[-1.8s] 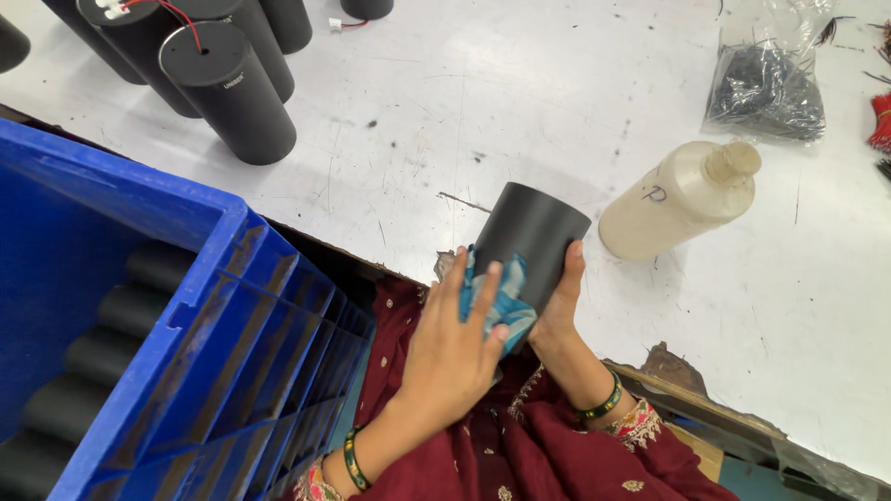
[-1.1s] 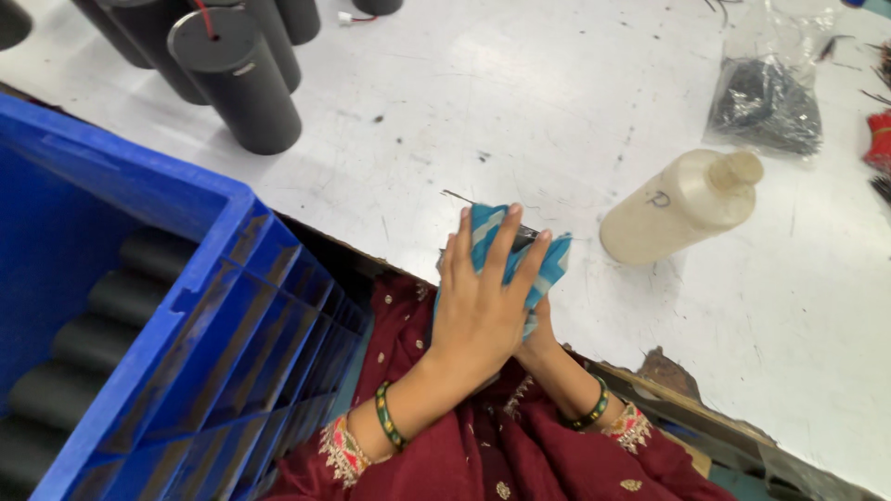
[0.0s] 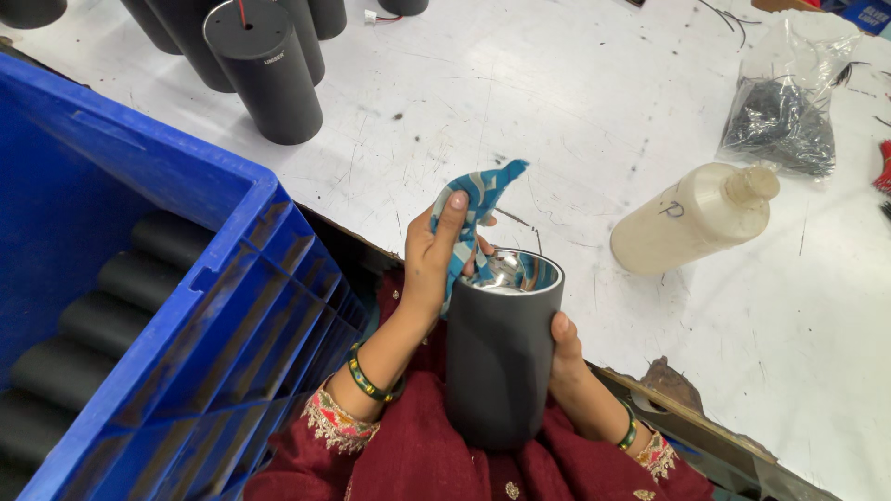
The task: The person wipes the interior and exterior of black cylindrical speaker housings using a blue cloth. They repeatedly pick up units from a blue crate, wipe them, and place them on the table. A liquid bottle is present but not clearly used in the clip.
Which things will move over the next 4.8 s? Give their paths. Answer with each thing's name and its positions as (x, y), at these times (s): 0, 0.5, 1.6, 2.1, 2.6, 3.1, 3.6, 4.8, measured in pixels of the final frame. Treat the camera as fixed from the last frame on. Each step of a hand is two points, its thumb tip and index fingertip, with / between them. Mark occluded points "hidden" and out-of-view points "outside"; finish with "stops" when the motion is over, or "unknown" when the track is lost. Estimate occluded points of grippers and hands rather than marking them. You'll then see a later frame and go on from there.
blue and white patterned cloth: (471, 216) (565, 246) (502, 270) (429, 262) (545, 297) (531, 315) (449, 310) (488, 297)
black cylindrical housing: (501, 348) (496, 340) (537, 269) (524, 270) (531, 274) (546, 260) (523, 261) (489, 318)
left hand: (456, 195)/(487, 211) (552, 242)/(539, 232) (488, 252)/(492, 222) (386, 201)/(422, 207) (540, 324)/(561, 270) (516, 316)/(504, 259) (455, 298)/(474, 288) (475, 254)/(471, 215)
right hand: (565, 315)/(490, 273) (535, 300)/(515, 254) (596, 245)/(541, 224) (583, 243)/(526, 230) (499, 287)/(507, 246) (599, 252)/(540, 239) (588, 266)/(527, 234) (526, 304)/(481, 296)

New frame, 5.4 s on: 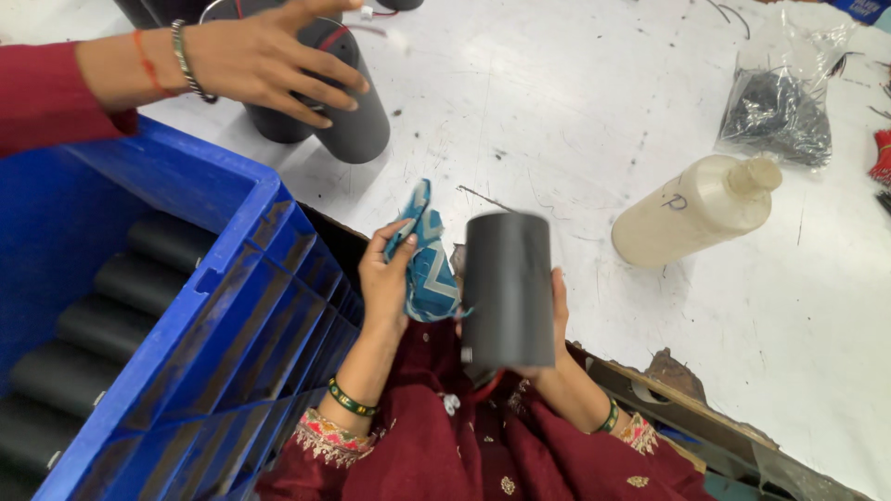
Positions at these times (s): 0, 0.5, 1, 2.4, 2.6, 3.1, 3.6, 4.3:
blue and white patterned cloth: (426, 262) (560, 282) (516, 263) (464, 238) (461, 228) (477, 253) (470, 242) (469, 258)
black cylindrical housing: (507, 291) (507, 259) (532, 245) (483, 251) (473, 247) (489, 251) (486, 248) (492, 241)
left hand: (415, 238)/(414, 225) (564, 298)/(568, 282) (536, 292)/(532, 272) (508, 337)/(477, 254) (517, 323)/(479, 244) (431, 283)/(463, 275) (442, 287)/(474, 249) (445, 262)/(448, 235)
right hand: (561, 266)/(481, 255) (535, 269)/(502, 248) (579, 253)/(526, 235) (471, 295)/(518, 218) (469, 292)/(506, 209) (494, 297)/(492, 206) (484, 297)/(504, 209) (481, 288)/(515, 206)

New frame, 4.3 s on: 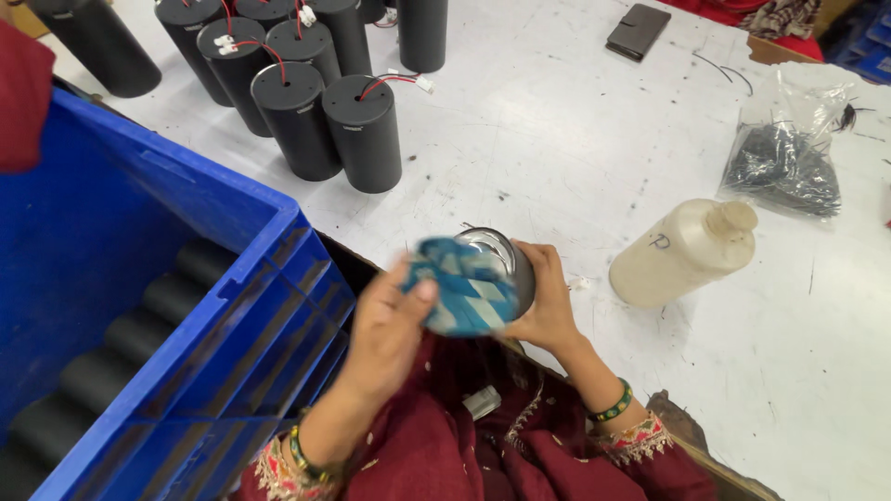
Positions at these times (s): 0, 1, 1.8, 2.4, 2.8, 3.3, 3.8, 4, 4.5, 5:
blue and white patterned cloth: (461, 285) (449, 307) (484, 276) (485, 285) (481, 316) (482, 277) (465, 316) (475, 297) (457, 320) (436, 335)
black cylindrical housing: (493, 276) (473, 309) (506, 290) (480, 294) (499, 304) (495, 293) (493, 305) (498, 299) (495, 300) (490, 297)
left hand: (437, 287)/(444, 264) (452, 300)/(439, 256) (473, 313)/(475, 268) (525, 377)/(483, 274) (484, 384)/(497, 338) (497, 364)/(499, 287) (481, 383)/(487, 340) (504, 387)/(510, 309) (484, 388)/(489, 324) (433, 362)/(454, 338)
right hand: (482, 320)/(516, 243) (474, 346)/(495, 266) (494, 339)/(536, 263) (488, 344)/(511, 259) (509, 349)/(512, 260) (502, 343)/(510, 251) (504, 352)/(505, 263) (506, 345)/(510, 256) (500, 347)/(510, 260) (497, 342)/(516, 258)

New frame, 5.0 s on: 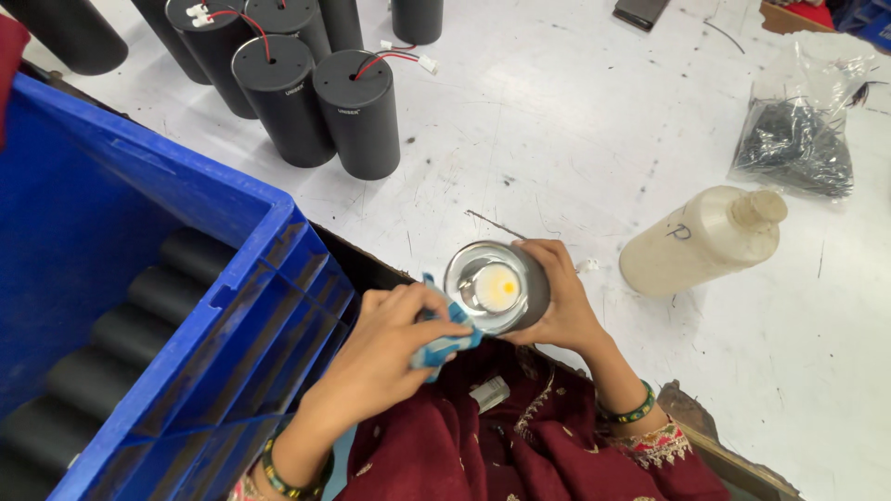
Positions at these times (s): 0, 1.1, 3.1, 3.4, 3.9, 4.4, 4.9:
blue and white patterned cloth: (444, 331) (235, 306) (204, 272) (142, 300) (162, 292) stops
black cylindrical housing: (497, 288) (454, 65) (415, 62) stops
left hand: (442, 360)/(463, 335) (257, 299)/(225, 273) (204, 262)/(170, 247) (129, 292)/(128, 272) (160, 289)/(164, 271) stops
right hand: (503, 333)/(523, 246) (427, 90)/(478, 53) unknown

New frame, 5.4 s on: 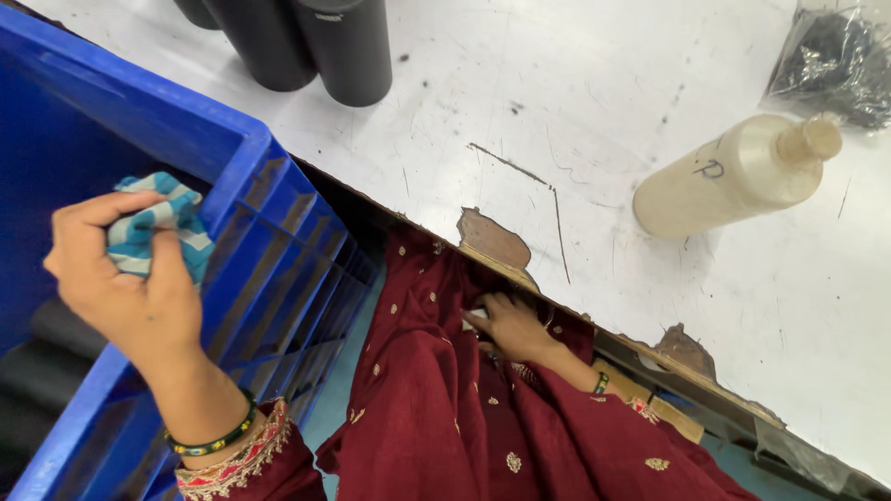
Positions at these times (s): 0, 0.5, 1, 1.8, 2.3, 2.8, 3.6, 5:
blue and white patterned cloth: (160, 227) (185, 237) (398, 311) (341, 331) (435, 335) (408, 317) outside (480, 214)
black cylindrical housing: (348, 45) (348, 45) (348, 45) (348, 45) (348, 45) (348, 45) (355, 30) (560, 214)
small folded paper note: (475, 319) (490, 313) (507, 307) (468, 322) (481, 342) hidden hidden hidden
left hand: (163, 238)/(155, 219) (208, 236)/(204, 228) (493, 318)/(465, 251) (363, 303)/(355, 273) (462, 340)/(456, 312) (485, 341)/(485, 317) outside (464, 155)/(488, 181)
right hand: (480, 347)/(462, 312) (482, 326)/(464, 314) (515, 319)/(517, 303) (469, 321)/(471, 302) (494, 317)/(491, 300) (495, 332)/(491, 307) (514, 233)/(511, 223) (626, 207)/(565, 173)

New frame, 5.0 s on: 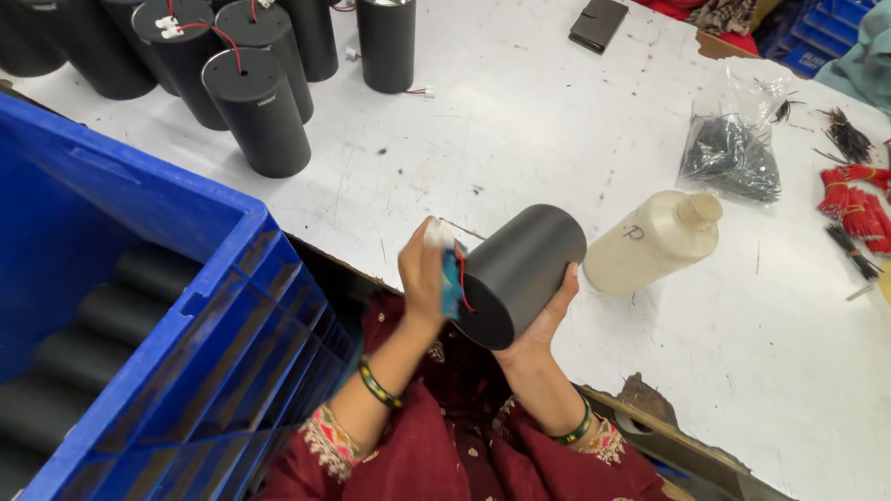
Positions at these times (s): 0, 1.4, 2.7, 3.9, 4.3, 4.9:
blue and white patterned cloth: (450, 278) (463, 281) (443, 259) (496, 264) (505, 290) (488, 292)
black cylindrical housing: (519, 276) (518, 286) (512, 347) (533, 369) (521, 299) (532, 296)
left hand: (434, 227)/(456, 250) (482, 236)/(503, 223) (416, 213)/(441, 229) (468, 246)/(483, 251) (525, 328)/(513, 267) (528, 372)/(516, 295)
right hand: (576, 268)/(524, 242) (572, 276)/(522, 250) (562, 313)/(493, 293) (573, 317)/(504, 293) (567, 297)/(516, 277) (576, 290)/(528, 272)

